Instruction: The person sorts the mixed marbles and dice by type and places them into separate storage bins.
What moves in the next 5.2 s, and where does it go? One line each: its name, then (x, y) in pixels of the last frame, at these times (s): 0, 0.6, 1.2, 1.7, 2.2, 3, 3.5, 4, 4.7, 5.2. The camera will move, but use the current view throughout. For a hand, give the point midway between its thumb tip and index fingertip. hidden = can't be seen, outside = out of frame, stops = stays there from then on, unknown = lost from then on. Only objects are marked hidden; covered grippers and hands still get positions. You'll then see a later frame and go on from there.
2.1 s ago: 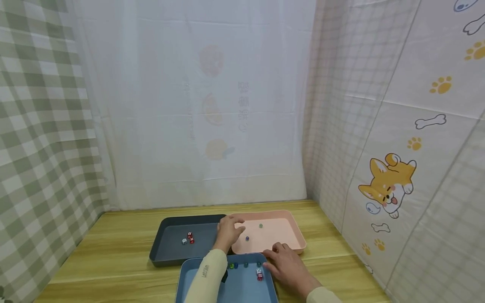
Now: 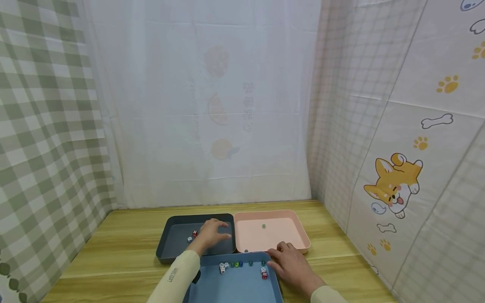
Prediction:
white die: (264, 269) (264, 269) (264, 269) (264, 269) (264, 269) (264, 269) (264, 270) (262, 269) (249, 243) (221, 228)
left hand: (233, 233) (229, 238) (236, 249) (260, 259) (266, 267) (268, 273) (268, 276) (266, 274) (252, 248) (225, 233)

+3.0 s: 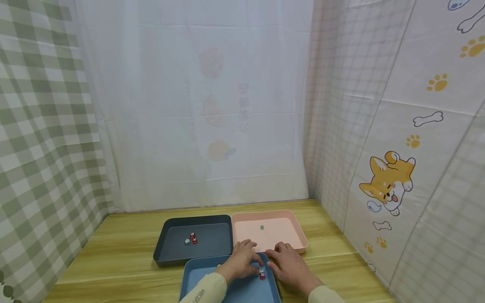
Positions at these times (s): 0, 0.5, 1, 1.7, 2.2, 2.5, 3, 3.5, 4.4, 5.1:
white die: (261, 270) (261, 271) (259, 269) (246, 243) (218, 229) (208, 227) (201, 234) stops
left hand: (266, 274) (266, 276) (264, 274) (250, 249) (223, 234) (211, 231) (204, 231) (208, 227) (245, 232) (266, 264)

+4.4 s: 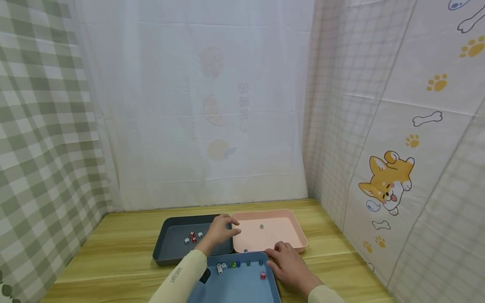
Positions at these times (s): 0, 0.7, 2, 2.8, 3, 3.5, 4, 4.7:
red die: (263, 275) (263, 275) (263, 275) (259, 265) (256, 255) (239, 236) (211, 226) (180, 232)
left hand: (244, 231) (265, 263) (268, 280) (264, 270) (260, 260) (243, 239) (215, 230) (183, 235)

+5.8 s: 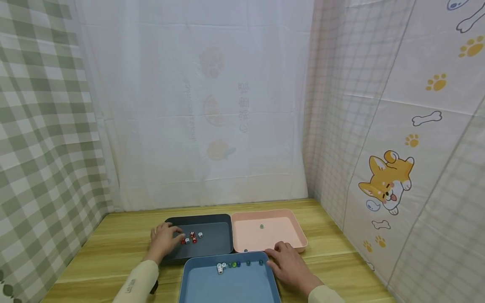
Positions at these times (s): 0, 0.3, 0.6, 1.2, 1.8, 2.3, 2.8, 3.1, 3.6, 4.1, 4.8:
clear green marble: (261, 263) (261, 263) (261, 263) (261, 263) (261, 263) (261, 263) (261, 263) (261, 263) (261, 263) (261, 264) (258, 251)
left hand: (186, 237) (187, 238) (188, 242) (191, 265) (190, 278) stops
right hand: (271, 260) (270, 260) (270, 260) (271, 261) (270, 260) (270, 260) (270, 260) (268, 259) (265, 267) (267, 270) (264, 254)

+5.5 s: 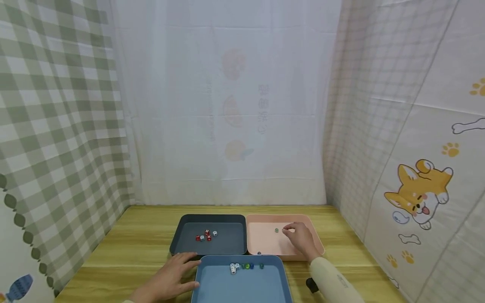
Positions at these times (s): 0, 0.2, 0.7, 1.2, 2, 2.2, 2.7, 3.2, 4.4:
right hand: (289, 233) (289, 231) (290, 235) (293, 234) (287, 236) (286, 238) (277, 243) (270, 255) (267, 274)

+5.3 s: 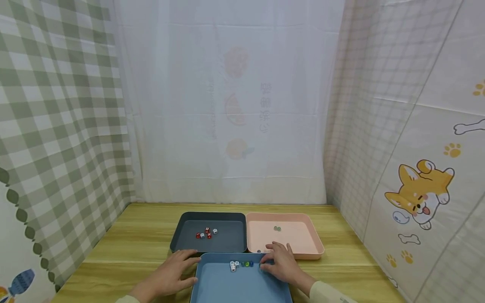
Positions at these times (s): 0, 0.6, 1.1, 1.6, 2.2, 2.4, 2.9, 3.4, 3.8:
clear green marble: (261, 262) (262, 261) (263, 249) (271, 240) (283, 230) (285, 230) (285, 232) (282, 226) (282, 226)

